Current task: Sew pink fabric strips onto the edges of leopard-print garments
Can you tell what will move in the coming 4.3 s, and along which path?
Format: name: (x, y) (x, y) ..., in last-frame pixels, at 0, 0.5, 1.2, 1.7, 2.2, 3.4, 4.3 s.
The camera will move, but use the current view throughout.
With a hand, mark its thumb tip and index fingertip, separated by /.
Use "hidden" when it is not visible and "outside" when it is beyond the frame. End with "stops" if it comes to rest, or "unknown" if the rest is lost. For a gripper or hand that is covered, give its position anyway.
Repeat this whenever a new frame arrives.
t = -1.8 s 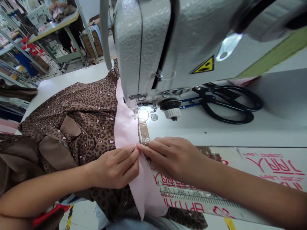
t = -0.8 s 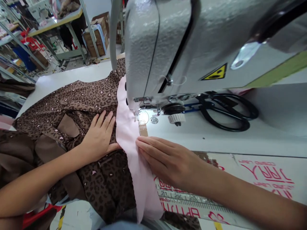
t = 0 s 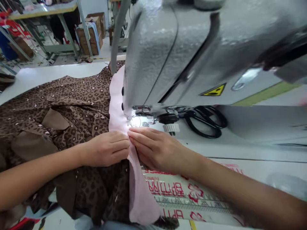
pink fabric strip: (126, 137) (127, 143) (128, 154) (127, 150) (128, 150) (127, 135) (128, 132)
left hand: (129, 155)/(125, 156) (127, 150)/(130, 147) (128, 151)/(129, 147) (129, 150)/(131, 146) (129, 148)/(133, 144) (131, 146)/(135, 141) (129, 140)/(134, 136)
right hand: (138, 151)/(130, 144) (141, 146)/(133, 140) (146, 141)/(135, 135) (145, 140)/(134, 135) (145, 137)/(134, 131) (144, 145)/(142, 149) (145, 142)/(141, 144)

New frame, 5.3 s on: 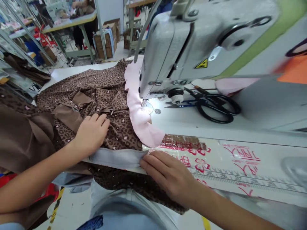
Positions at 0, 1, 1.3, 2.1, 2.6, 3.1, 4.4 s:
leopard-print garment with brown lining: (91, 109) (89, 111) (87, 112) (91, 111) (92, 111) (92, 111) (94, 97)
left hand: (113, 132)/(111, 126) (139, 155)/(140, 145) (142, 161)/(137, 155) (143, 169)/(146, 164) (140, 160)/(143, 156) (140, 164)/(145, 158) (142, 122)/(142, 120)
right hand: (150, 170)/(143, 168) (146, 136)/(142, 135) (143, 150)/(136, 147) (151, 150)/(147, 152) (153, 150)/(149, 152) (154, 155)/(148, 155) (157, 157)/(150, 158)

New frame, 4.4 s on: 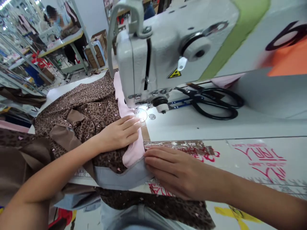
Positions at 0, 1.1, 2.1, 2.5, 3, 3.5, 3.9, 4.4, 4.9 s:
leopard-print garment with brown lining: (82, 118) (86, 113) (85, 114) (83, 111) (81, 107) (81, 111) (82, 107) (82, 108) (80, 106)
pink fabric strip: (130, 118) (128, 111) (125, 107) (124, 104) (120, 96) (119, 101) (120, 97) (120, 98) (116, 95)
left hand: (135, 135)/(136, 132) (133, 136)/(139, 132) (135, 136)/(138, 135) (132, 136)/(139, 132) (130, 122)/(136, 122) (135, 129)/(131, 131) (133, 130)/(137, 125) (134, 132)/(137, 127) (131, 127)/(135, 122)
right hand: (156, 175)/(151, 175) (155, 163)/(150, 163) (151, 154)/(147, 154) (150, 152)/(144, 149) (148, 140)/(140, 135) (148, 140)/(140, 135) (146, 133)/(139, 127) (146, 135)/(139, 126) (143, 129)/(139, 121)

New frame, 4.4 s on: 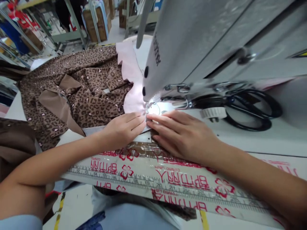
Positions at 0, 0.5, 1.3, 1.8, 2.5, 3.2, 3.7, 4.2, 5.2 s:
leopard-print garment with brown lining: (77, 93) (73, 90) (71, 82) (75, 85) (26, 128) (73, 161) (69, 153) (78, 166) (59, 181)
pink fabric strip: (134, 86) (128, 80) (135, 67) (119, 74) (79, 89) (109, 141) (107, 154) (106, 119) (95, 187)
left hand: (142, 132)/(145, 126) (139, 126)/(143, 120) (133, 106)/(137, 105) (137, 107)/(129, 109) (66, 140)/(71, 143) (118, 91)/(121, 84) (114, 100)/(118, 87) (82, 84)/(89, 91) (87, 177)/(96, 179)
right hand: (154, 136)/(147, 125) (152, 129)/(148, 119) (152, 127)/(147, 119) (153, 126)/(151, 123) (87, 150)/(94, 144) (100, 210)/(108, 214) (116, 215)/(116, 213) unknown

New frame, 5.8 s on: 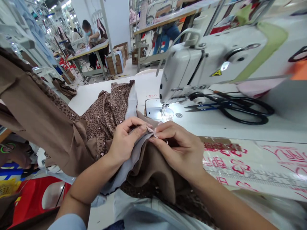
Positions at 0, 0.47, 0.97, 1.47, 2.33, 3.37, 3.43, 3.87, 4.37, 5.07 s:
leopard-print garment with brown lining: (125, 137) (122, 132) (124, 129) (124, 130) (127, 131) (131, 139) (132, 138) (129, 139) (131, 138) (129, 139)
pink fabric strip: (153, 132) (148, 132) (174, 137) (171, 133) (161, 124) (178, 144) (179, 142) (182, 147) (180, 144) (159, 127)
large black scissors: (237, 107) (237, 107) (237, 107) (237, 107) (237, 107) (217, 149) (215, 153) (179, 138) (214, 133) (259, 127)
left hand: (146, 126)/(147, 129) (140, 129)/(146, 131) (139, 129)/(144, 129) (139, 132)/(144, 131) (138, 133)/(141, 131) (143, 125)/(144, 123) (144, 125)/(145, 124) (146, 125)/(145, 123) (146, 126)/(147, 125) (135, 127)/(134, 127)
right hand: (152, 135)/(157, 140) (148, 135)/(152, 140) (145, 140)/(149, 145) (147, 138)/(150, 143) (154, 132)/(149, 132) unknown

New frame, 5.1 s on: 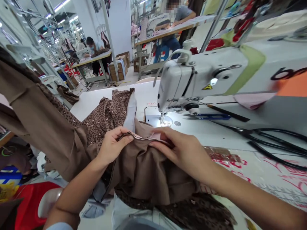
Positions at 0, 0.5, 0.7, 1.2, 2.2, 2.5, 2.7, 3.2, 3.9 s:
leopard-print garment with brown lining: (127, 147) (122, 148) (121, 149) (122, 146) (110, 136) (111, 138) (112, 138) (99, 144) (88, 155)
pink fabric strip: (156, 136) (156, 143) (156, 143) (173, 171) (143, 119) (136, 117) (135, 117) (126, 121) (107, 131)
left hand: (133, 135)/(133, 135) (132, 137)/(131, 135) (131, 138)/(128, 137) (130, 144)/(131, 146) (77, 107)/(78, 107) (122, 128)/(124, 128) (124, 131)/(122, 130) (82, 141)/(77, 143) (66, 151)/(64, 161)
right hand: (151, 143)/(148, 134) (139, 139)/(136, 137) (139, 139)/(136, 138) (138, 142)/(135, 140) (145, 113)/(145, 106) (143, 123)/(132, 123) (143, 128)/(133, 127) (132, 117)/(142, 120) (143, 123)/(152, 131)

